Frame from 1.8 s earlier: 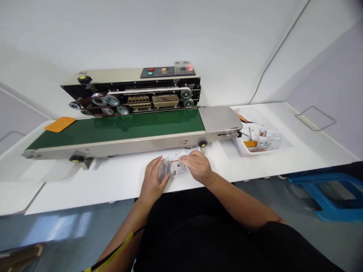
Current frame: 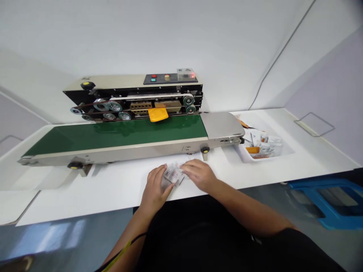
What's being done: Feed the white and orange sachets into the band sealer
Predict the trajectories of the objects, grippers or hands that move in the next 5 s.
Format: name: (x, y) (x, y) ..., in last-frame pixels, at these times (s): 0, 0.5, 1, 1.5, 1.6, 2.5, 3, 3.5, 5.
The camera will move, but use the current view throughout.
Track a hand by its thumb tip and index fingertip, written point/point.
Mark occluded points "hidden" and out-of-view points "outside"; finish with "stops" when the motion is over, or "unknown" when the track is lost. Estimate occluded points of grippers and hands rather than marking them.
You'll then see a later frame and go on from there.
white sachet: (176, 174) (205, 106) (157, 115) (157, 115) (157, 115) (157, 115) (157, 115) (157, 115) hidden
white sachet: hidden (175, 175) (178, 177) (169, 174) (175, 154) (192, 110) (170, 113) stops
white sachet: hidden (184, 165) (184, 165) (184, 165) (184, 165) (184, 165) (176, 166) (175, 165) (19, 140)
white sachet: hidden hidden hidden (178, 177) (178, 177) (178, 177) (176, 181) hidden (189, 193)
left hand: (172, 182)/(169, 168) (174, 183)/(173, 169) (169, 183)/(175, 174) (161, 182)/(162, 178) (161, 182)/(163, 177) (165, 185)/(168, 181) (176, 188)/(178, 176) (179, 189)/(181, 175) (179, 201)/(186, 198)
right hand: (185, 170)/(178, 168) (208, 111)/(207, 108) (197, 138)/(192, 130) (177, 168)/(178, 170) (183, 151)/(184, 151) (194, 113)/(196, 112) (187, 177)/(177, 169) (196, 162)/(188, 162) (195, 198)/(184, 190)

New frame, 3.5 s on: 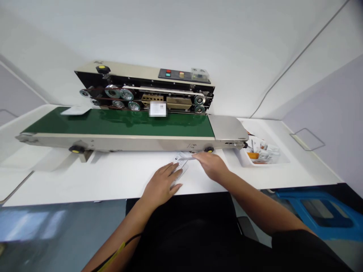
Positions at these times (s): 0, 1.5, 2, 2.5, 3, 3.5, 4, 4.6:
white sachet: (185, 158) (57, 107) (57, 107) (57, 107) (57, 107) (57, 107) (57, 107) hidden
white sachet: hidden (191, 189) (230, 116) (200, 110) (181, 110) stops
white sachet: hidden (182, 186) (177, 179) (176, 177) (173, 176) (215, 112) (195, 109) (166, 107)
left hand: (180, 184)/(182, 171) (180, 196)/(188, 193) (167, 179)/(173, 178) (165, 177)/(170, 175) (162, 176)/(165, 173) (159, 174)/(163, 173) (159, 175)/(163, 174) (163, 176)/(167, 176)
right hand: (200, 160)/(192, 158) (196, 194)/(186, 186) (231, 114)/(231, 114) (208, 105)/(209, 101) (181, 172)/(181, 175) (218, 112)/(219, 113) (207, 116)/(208, 114) (171, 111)/(172, 114)

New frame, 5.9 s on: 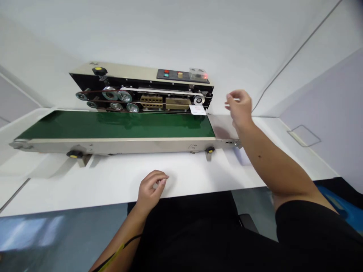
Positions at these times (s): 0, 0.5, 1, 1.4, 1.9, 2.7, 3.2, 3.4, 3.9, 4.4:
orange sachet: hidden hidden hidden hidden hidden (176, 169) (178, 169) (186, 163) (208, 142) (214, 103)
left hand: (164, 178)/(168, 179) (167, 176)/(170, 177) (166, 174)/(168, 177) (168, 174)/(169, 177) (168, 174)/(168, 178) (175, 178)/(173, 160) (180, 178)/(180, 165) stops
right hand: (229, 96)/(232, 96) (241, 132)/(244, 126) unknown

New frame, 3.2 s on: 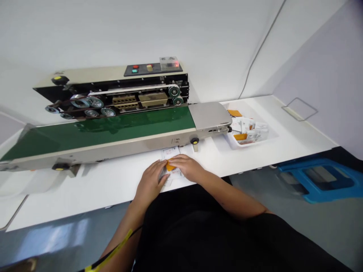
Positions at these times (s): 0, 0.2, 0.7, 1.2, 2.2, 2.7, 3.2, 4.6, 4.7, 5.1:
orange sachet: (170, 165) (175, 159) (189, 136) (187, 94) (45, 124) stops
white sachet: hidden (178, 166) (178, 166) (178, 166) (178, 166) (175, 167) (190, 102) (126, 111) stops
white sachet: hidden hidden hidden hidden hidden hidden (171, 167) (169, 173) (170, 173) (163, 174)
left hand: (168, 174)/(167, 162) (168, 174)/(166, 161) (168, 175)/(167, 163) (167, 176)/(166, 164) (168, 176)/(167, 165) (168, 176)/(167, 165) (168, 175)/(166, 165) (168, 179)/(170, 167) (168, 179)/(169, 167) (153, 179)/(157, 176)
right hand: (176, 166)/(167, 165) (183, 159)/(178, 159) (193, 139)/(195, 136) (195, 92)/(196, 96) (185, 109)/(178, 103) (184, 164)/(177, 162) (193, 103)/(195, 105) (178, 175)/(168, 174) (176, 176)/(167, 171) (169, 170)/(166, 172)

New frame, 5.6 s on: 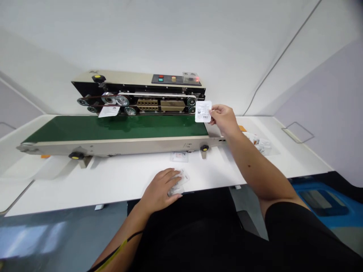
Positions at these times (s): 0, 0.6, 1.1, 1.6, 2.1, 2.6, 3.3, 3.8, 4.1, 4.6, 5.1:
white sachet: (203, 112) (200, 109) (183, 112) (183, 112) (183, 112) (183, 112) (183, 112) (183, 112) hidden hidden hidden
white sachet: (181, 179) (181, 178) (183, 178) (181, 165) (207, 108) (89, 116) stops
white sachet: (175, 190) (176, 188) (176, 188) (173, 179) (173, 179) (173, 174) (190, 143) (208, 109) (200, 110) (184, 111) (184, 111)
left hand: (180, 194)/(182, 178) (180, 194)/(183, 180) (178, 190)/(183, 179) (176, 182)/(174, 168) (175, 181)/(175, 170) (179, 192)/(183, 180) (165, 179)/(163, 169) (167, 179)/(168, 172) (168, 180)/(169, 175) (169, 180)/(170, 177) (170, 180)/(172, 178)
right hand: (207, 111)/(208, 112) (209, 110)/(206, 111) (194, 147)/(187, 140) (191, 165)/(185, 165) (210, 113)/(212, 111) (206, 117)/(205, 112) (193, 147)/(195, 144) (212, 111)/(213, 112) (206, 107)/(203, 110) (199, 136)/(193, 133) (172, 170)/(176, 153)

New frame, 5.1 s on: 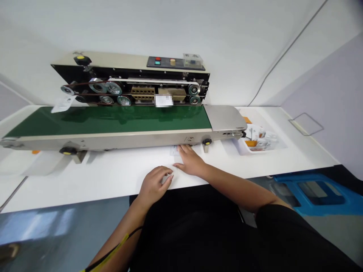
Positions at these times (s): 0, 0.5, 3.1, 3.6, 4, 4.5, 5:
white sachet: (178, 151) (171, 160) (149, 90) stops
bunch of white and orange sachets: hidden hidden (250, 130) (253, 131) (254, 132) (258, 134) (281, 104)
right hand: (172, 164)/(176, 147) (166, 167)/(167, 152) (253, 136)/(250, 122) unknown

